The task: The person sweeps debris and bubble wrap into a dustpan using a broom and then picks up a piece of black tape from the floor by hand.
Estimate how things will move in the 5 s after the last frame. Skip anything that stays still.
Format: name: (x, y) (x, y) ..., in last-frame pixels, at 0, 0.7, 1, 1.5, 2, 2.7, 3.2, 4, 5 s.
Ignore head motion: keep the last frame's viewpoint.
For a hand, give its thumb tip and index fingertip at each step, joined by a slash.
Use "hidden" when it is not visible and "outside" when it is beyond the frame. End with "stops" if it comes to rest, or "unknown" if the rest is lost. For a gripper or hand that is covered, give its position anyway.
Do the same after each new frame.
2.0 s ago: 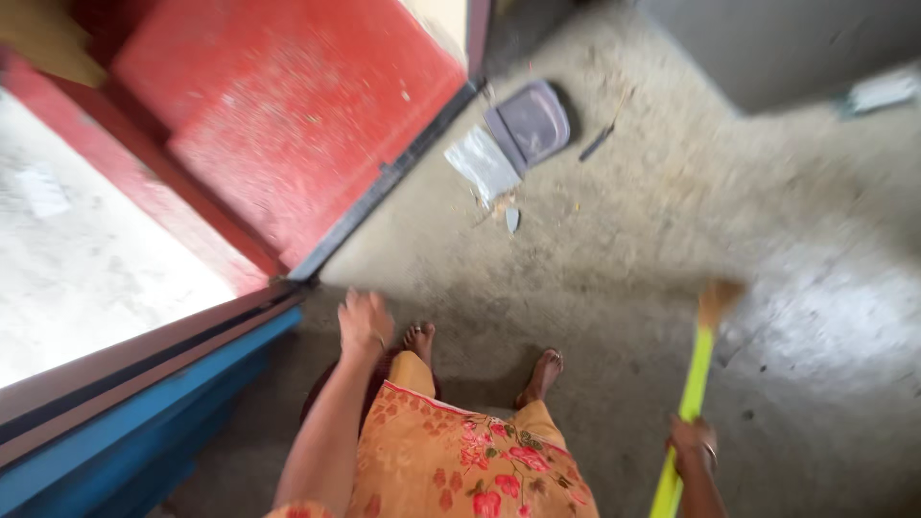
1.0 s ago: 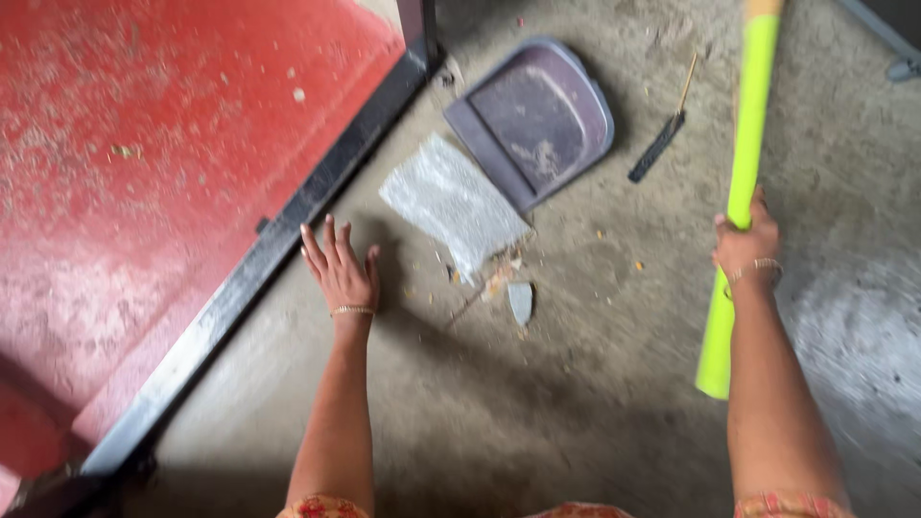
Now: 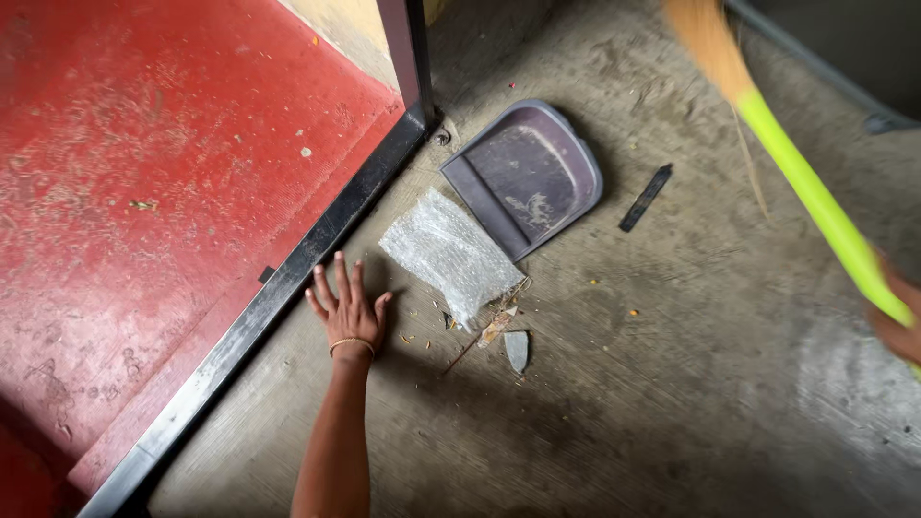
grass broom with green handle: (750, 104) (768, 176) (635, 177) (747, 273) (768, 242) (650, 327) (617, 329) stops
gray-purple dustpan: (525, 177) (525, 177) (525, 177) (517, 197) (484, 347) outside (384, 514) (363, 512) (363, 512)
black tape strip: (646, 197) (646, 197) (646, 197) (646, 197) (646, 197) (646, 197) (646, 197) (697, 298) (311, 457)
thin dark twig: (463, 351) (463, 351) (463, 351) (463, 351) (463, 351) (463, 351) (463, 351) (463, 351) (365, 382)
left hand: (389, 293)/(355, 262) (446, 318)/(454, 295) (566, 300)/(557, 275) (575, 236)/(587, 205) (430, 429)/(435, 415) outside (314, 495)/(326, 479) (347, 485)/(347, 454) (329, 449)/(332, 415)
right hand: (844, 296)/(867, 256) outside (761, 372)/(755, 311) (826, 505)/(847, 446) (903, 479)/(918, 414) outside/(796, 487) (649, 309)/(661, 315) (651, 338)/(665, 353) (442, 386)/(453, 374)

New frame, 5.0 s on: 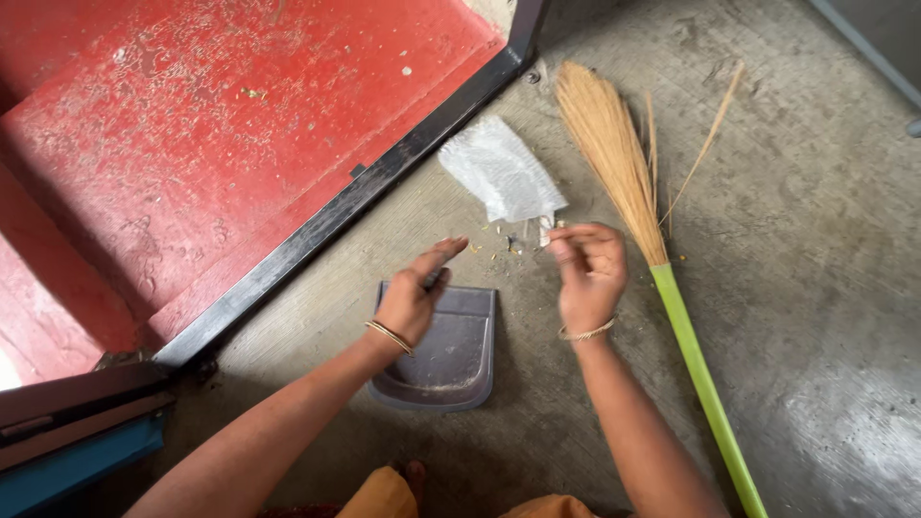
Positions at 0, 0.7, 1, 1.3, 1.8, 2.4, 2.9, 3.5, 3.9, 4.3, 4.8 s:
bubble wrap piece: (501, 170) (480, 178) (424, 276) (467, 321) (471, 331) (422, 298) (425, 296) (456, 322) (456, 327) (454, 319) (459, 333)
black tape strip: (439, 266) (406, 237) (436, 278) (463, 322) (466, 323) (402, 264) (396, 273) (426, 301) (423, 296) (416, 292) (412, 325)
small gray shard: (574, 280) (574, 280) (574, 280) (574, 280) (574, 280) (565, 262) (484, 330) hidden hidden hidden hidden
thin dark twig: (452, 250) (441, 249) hidden hidden hidden (409, 238) (410, 253) (443, 282) hidden hidden hidden
left hand: (451, 267)/(468, 233) (441, 271)/(431, 250) (472, 302)/(477, 265) (459, 308)/(468, 302) (480, 316)/(464, 322) (417, 269)/(408, 264) (419, 290)/(408, 274) (448, 325)/(446, 305) (457, 324)/(440, 314) (451, 315)/(430, 293) (435, 342)/(428, 330)
right hand: (559, 238)/(573, 227) (506, 205)/(502, 197) (475, 287)/(479, 282) (483, 334)/(484, 321) (484, 339)/(486, 318) (548, 270)/(575, 245) (461, 339)/(481, 310) (445, 340)/(448, 336) (475, 317)/(467, 330) (464, 324)/(457, 329) (443, 348)/(440, 353)

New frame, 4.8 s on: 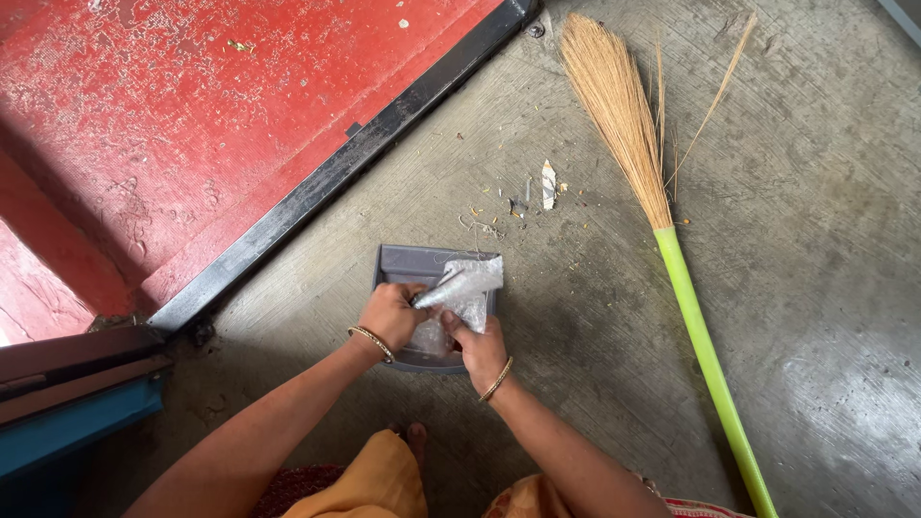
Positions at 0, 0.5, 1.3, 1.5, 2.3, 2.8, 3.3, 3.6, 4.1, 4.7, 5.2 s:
grass broom with green handle: (665, 235) (665, 235) (665, 235) (665, 235) (665, 235) (729, 216) (683, 187) (785, 177) (721, 212) (663, 228) (848, 322)
gray-purple dustpan: (435, 305) (435, 305) (424, 304) (431, 298) (401, 253) (416, 223) (382, 250) (375, 259) (372, 245) (365, 253) (388, 245)
bubble wrap piece: (458, 296) (456, 299) (422, 297) (402, 309) (368, 275) (363, 246) (337, 267) (337, 268) (339, 257) (344, 261) (349, 254)
black tape strip: (422, 295) (426, 301) hidden hidden (316, 246) (313, 211) (287, 236) (291, 245) (298, 237) (306, 241) (311, 234)
thin dark twig: hidden hidden hidden hidden (311, 231) (309, 194) (285, 220) hidden hidden hidden hidden
left hand: (437, 308)/(430, 294) (450, 333)/(424, 326) (377, 335)/(347, 346) (376, 313)/(362, 323) (355, 273)/(350, 268) (346, 240)/(343, 239) (319, 259)/(311, 258) (317, 262)/(308, 267) (316, 260)/(305, 254) (320, 259)/(307, 254) (326, 255)/(314, 251)
right hand: (446, 314)/(442, 319) (464, 309)/(463, 297) (445, 319)/(434, 302) (406, 349)/(411, 310) (641, 285)/(680, 265) (727, 284)/(753, 261) (716, 247)/(731, 216) (794, 247)/(818, 225) (747, 281)/(763, 241) (702, 298)/(705, 250) (835, 387)/(868, 373)

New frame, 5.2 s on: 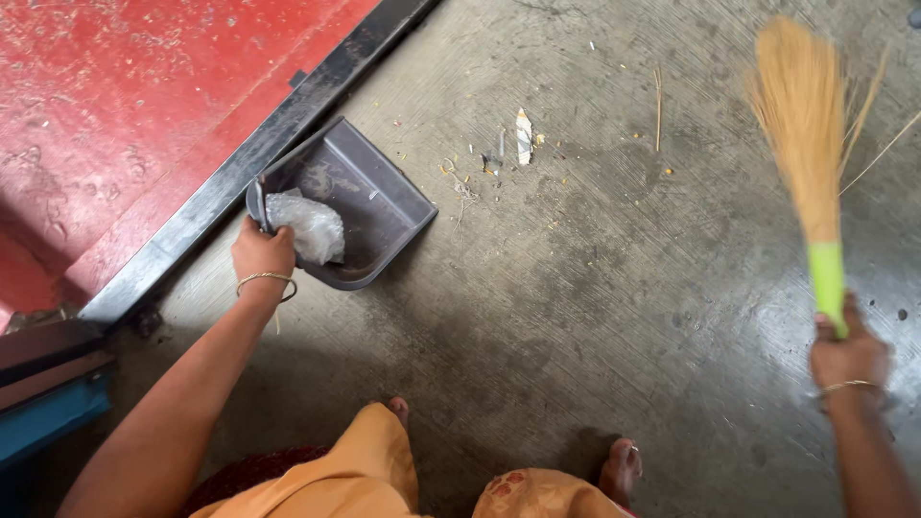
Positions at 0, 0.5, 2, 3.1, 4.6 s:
grass broom with green handle: (825, 249) (733, 299) (598, 242) (551, 271) (561, 392)
gray-purple dustpan: (348, 204) (355, 201) (330, 225) (318, 232) (329, 285)
bubble wrap piece: (308, 226) (311, 221) (291, 251) (279, 253) (300, 314)
black tape strip: (262, 207) (262, 203) (240, 238) (226, 235) (253, 304)
white paper scrap: (524, 137) (524, 137) (524, 137) hidden (344, 243)
short tan straw: (658, 109) (658, 109) (658, 109) (283, 178) (302, 240)
left hand: (282, 229)/(268, 226) (289, 224)/(274, 216) (263, 252)/(247, 251) (254, 257)/(238, 258) (278, 323)/(259, 324)
right hand: (814, 315)/(844, 297) (719, 363)/(745, 339) (615, 301)/(627, 261) (632, 328)/(611, 274) (616, 448)/(617, 399)

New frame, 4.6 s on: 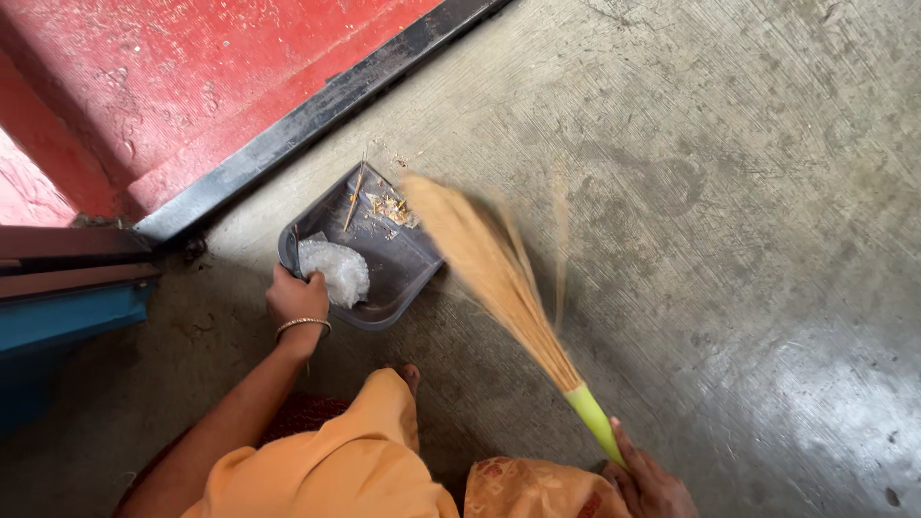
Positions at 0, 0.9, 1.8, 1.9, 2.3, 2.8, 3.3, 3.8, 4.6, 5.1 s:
grass broom with green handle: (577, 394) (571, 329) (418, 420) (386, 406) (516, 348) (481, 331) (471, 325) (489, 294) (590, 358) (440, 324)
gray-purple dustpan: (367, 248) (361, 240) (263, 74) (263, 74) (266, 82) (255, 86) (263, 81) (240, 103) (289, 206) (299, 218)
bubble wrap piece: (335, 269) (327, 263) (200, 95) (201, 101) (210, 119) (205, 124) (218, 126) (201, 152) (230, 222) (241, 230)
black tape strip: (294, 250) (285, 246) (85, 72) (91, 82) (104, 102) (99, 111) (117, 118) (114, 150) (163, 196) (184, 202)
white paper scrap: (391, 210) (374, 212) (263, 25) (258, 26) (264, 49) (253, 53) (264, 56) (242, 92) (297, 201) (308, 212)
thin dark twig: hidden hidden (64, 36) (67, 42) (87, 69) (79, 78) hidden hidden hidden hidden
short tan straw: (353, 199) (348, 185) (218, 22) (215, 25) (218, 35) (207, 36) (218, 41) (195, 66) (274, 163) (288, 174)
left hand: (314, 274)/(295, 271) (305, 265)/(290, 265) (168, 106)/(155, 94) (171, 111)/(159, 101) (180, 128)/(168, 119) (176, 138)/(164, 129) (188, 136)/(171, 124) (174, 168)/(153, 149) (203, 218)/(196, 194) (215, 227)/(210, 207)
right hand: (614, 462)/(625, 415) (623, 399)/(618, 346) (475, 444)/(459, 410) (444, 424)/(420, 396) (545, 396)/(546, 372) (508, 372)/(507, 342) (499, 363)/(497, 339) (518, 335)/(512, 306) (630, 401)/(608, 365) (475, 350)/(467, 326)

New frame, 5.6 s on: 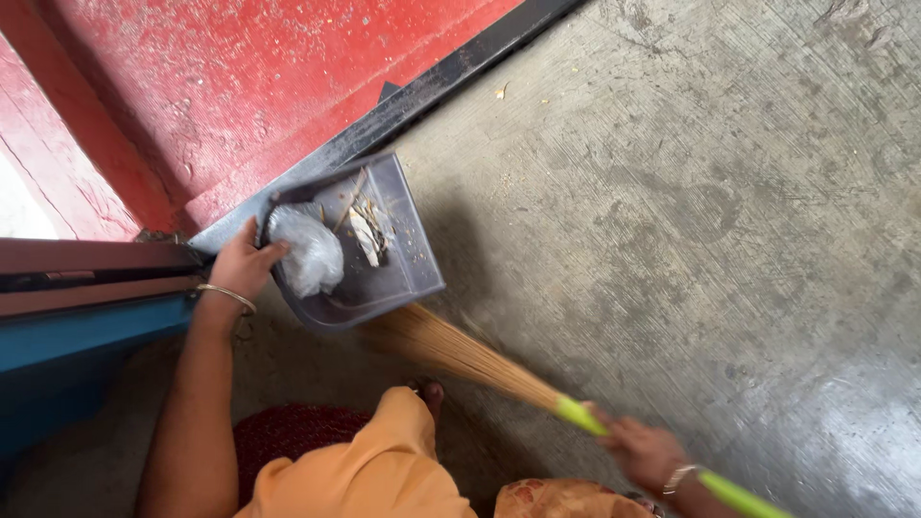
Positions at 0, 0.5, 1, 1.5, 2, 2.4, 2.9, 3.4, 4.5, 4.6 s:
grass broom with green handle: (566, 407) (728, 275) (647, 243) (669, 219) (716, 321) (686, 313) (664, 313) (646, 333) (620, 318) (704, 261)
gray-purple dustpan: (355, 240) (387, 236) (401, 197) (401, 197) (394, 209) (391, 211) (380, 211) (375, 228) (366, 228) (368, 232)
bubble wrap piece: (307, 249) (348, 255) (367, 215) (369, 210) (359, 225) (355, 226) (345, 226) (337, 248) stops
black tape strip: (263, 222) (313, 231) (332, 184) (336, 179) (325, 196) (319, 197) (308, 199) (297, 222) stops
white paper scrap: (366, 235) (390, 230) (406, 193) (407, 191) (397, 202) (392, 204) (382, 204) (376, 223) stops
short tan straw: (350, 201) (371, 203) (387, 163) (390, 160) (380, 172) (373, 175) (363, 173) (355, 194) stops
left hand: (285, 245)/(272, 228) (329, 250)/(310, 246) (342, 209)/(327, 206) (343, 206)/(326, 200) (334, 221)/(319, 215) (330, 224)/(312, 219) (318, 225)/(303, 224) (312, 247)/(296, 246) stops
right hand: (607, 438)/(591, 401) (751, 316)/(758, 286) (679, 299)/(677, 259) (694, 279)/(699, 268) (733, 382)/(741, 351) (713, 382)/(724, 329) (706, 387)/(707, 339) (676, 397)/(684, 344) (678, 373)/(665, 345) (743, 325)/(745, 274)

